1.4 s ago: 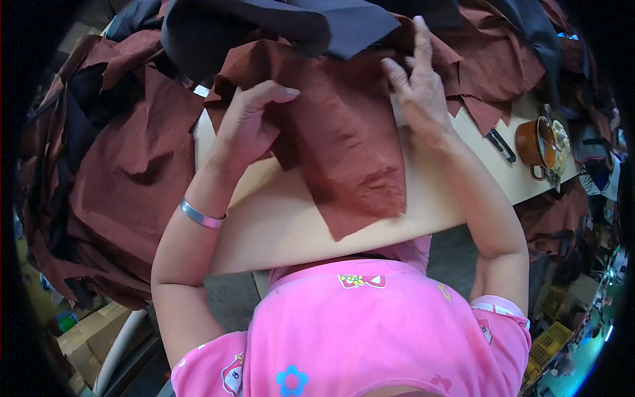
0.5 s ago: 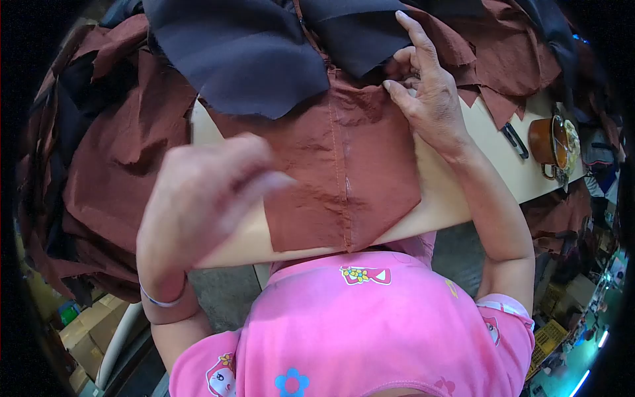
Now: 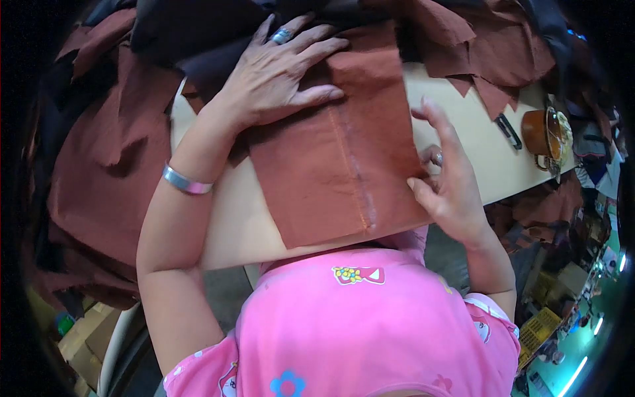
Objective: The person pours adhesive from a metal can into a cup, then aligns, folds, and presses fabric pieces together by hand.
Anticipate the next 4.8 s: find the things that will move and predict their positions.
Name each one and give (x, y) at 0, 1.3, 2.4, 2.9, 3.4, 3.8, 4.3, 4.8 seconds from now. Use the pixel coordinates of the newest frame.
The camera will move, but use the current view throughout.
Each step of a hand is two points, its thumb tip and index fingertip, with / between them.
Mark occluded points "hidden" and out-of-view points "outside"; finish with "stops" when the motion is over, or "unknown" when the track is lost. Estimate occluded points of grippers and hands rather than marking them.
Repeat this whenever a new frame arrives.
brown and black sewn fabric piece: (317, 109) (304, 101) (311, 110) (316, 120) (316, 117) (310, 87) (312, 79) (305, 97)
left hand: (333, 91)/(339, 40) (316, 70)/(323, 24) (290, 38)/(311, 18) (297, 37)/(313, 19) (290, 38)/(306, 19) (277, 34)/(291, 12) (280, 34)/(288, 25) (291, 42)/(303, 23)
right hand: (416, 183)/(425, 104) (348, 76)/(325, 49) (358, 110)/(329, 91) (368, 151)/(340, 121) (376, 228)/(355, 219) (542, 160)/(554, 134) (553, 161)/(556, 152) (340, 56)/(311, 46)

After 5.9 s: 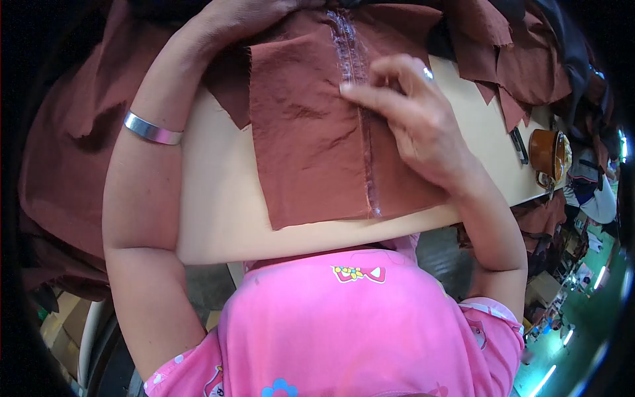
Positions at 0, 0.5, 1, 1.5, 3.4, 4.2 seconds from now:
brown and black sewn fabric piece: (322, 84) (326, 86) (331, 62) outside hidden hidden
left hand: outside (317, 0)/outside (318, 1)/outside outside unknown
right hand: (383, 111)/(357, 95) (395, 221)/(374, 208) (389, 233)/(384, 216) (508, 139)/(528, 116) (524, 152)/(550, 134) (552, 107)/(587, 82)

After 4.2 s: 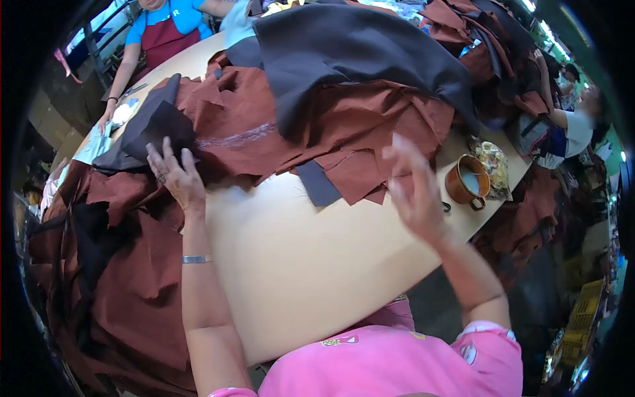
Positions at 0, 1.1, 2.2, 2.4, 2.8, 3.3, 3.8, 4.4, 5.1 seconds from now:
brown and black sewn fabric piece: (208, 124) hidden (259, 148) stops
brown and black sewn fabric piece: (362, 89) (307, 123) (290, 223) (289, 231) (286, 222) (277, 209) (268, 233) (275, 243) (286, 215)
left hand: (187, 149)/(168, 137) (113, 50)/(123, 11) (233, 245)/(238, 237) (279, 233)/(289, 205) (278, 153)/(270, 149) (268, 152)/(262, 135) (303, 232)/(305, 224) (300, 238)/(302, 221) (300, 232)/(293, 189)
right hand: (394, 182)/(396, 139) outside (390, 219)/(387, 185) (381, 229)/(386, 189) (383, 226)/(384, 190) (383, 228)/(376, 196) (367, 274)/(345, 249) (343, 185)/(349, 138) (433, 195)/(439, 161)

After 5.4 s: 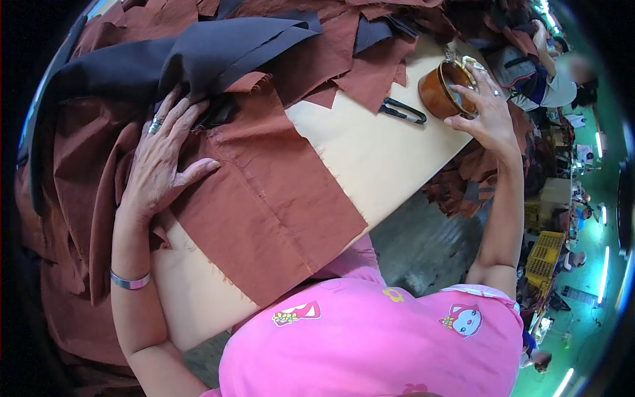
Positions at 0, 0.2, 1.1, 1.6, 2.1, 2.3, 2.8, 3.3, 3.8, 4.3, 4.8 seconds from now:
brown and black sewn fabric piece: (203, 134) (197, 138) (182, 180) (184, 181) (190, 173) (193, 170) (200, 162) (189, 146) (189, 171) (196, 180) (191, 148)
left hand: (212, 161)/(198, 101) (212, 163)/(197, 101) (217, 169)/(193, 100) (197, 146)/(190, 102) unknown
right hand: (451, 121)/(459, 87) (461, 117)/(468, 87) (232, 142)/(211, 137) (258, 162)/(232, 163) (263, 175)/(234, 171) (287, 212)/(259, 200) (372, 231)/(359, 218) (460, 120)/(463, 85) (278, 166)/(240, 156) (276, 195)/(241, 195) (399, 169)/(388, 144)

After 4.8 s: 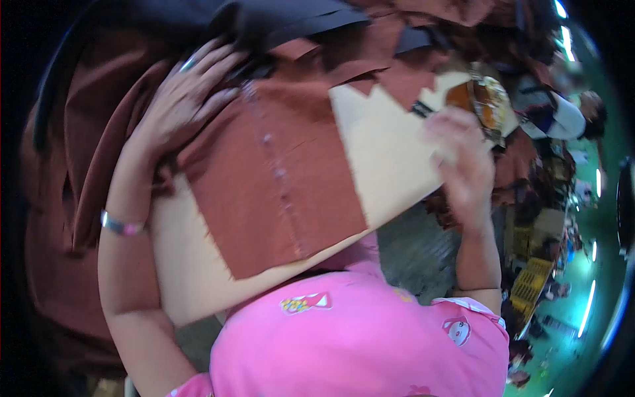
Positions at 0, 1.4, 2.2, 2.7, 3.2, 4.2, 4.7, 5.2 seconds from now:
brown and black sewn fabric piece: (223, 109) (203, 134) (205, 138) (208, 140) (212, 143) (168, 107) (156, 87) (184, 134)
left hand: (229, 91)/(237, 51) (221, 83)/(241, 51) (214, 87)/(238, 56) unknown
right hand: (434, 162)/(429, 137) (267, 98)/(242, 93) (284, 140)/(255, 138) (319, 254)/(302, 243) (292, 147)/(265, 140) (355, 247)/(333, 253) (406, 131)/(427, 93) unknown

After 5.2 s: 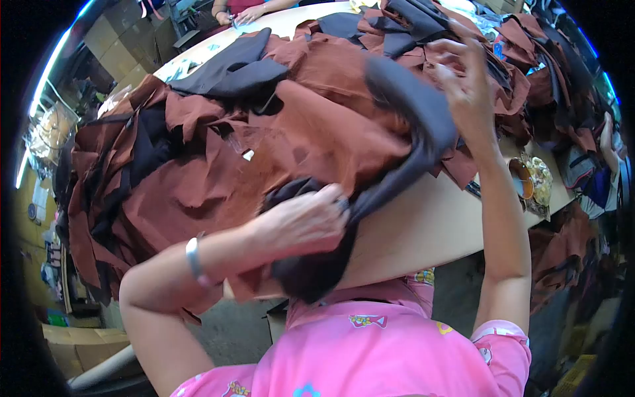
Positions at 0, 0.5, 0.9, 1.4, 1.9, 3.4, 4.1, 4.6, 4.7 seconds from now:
brown and black sewn fabric piece: (332, 169) (327, 182) (344, 165) (353, 82) (358, 129) (322, 168) (324, 178) stops
left hand: (322, 226)/(319, 223) (284, 250)/(284, 246) (238, 201)/(235, 197) (162, 3)/outside (381, 184)/(403, 166) (326, 186)/(326, 180) (312, 178)/(311, 167) (315, 180)/(323, 160) (317, 176)/(325, 164)
right hand: (438, 66)/(444, 26) (392, 110)/(380, 72) (453, 80)/(434, 41) (493, 96)/(501, 45) (443, 167)/(459, 131) (357, 147)/(360, 126) (384, 149)/(389, 108) (382, 124)/(371, 92) (389, 124)/(380, 91)

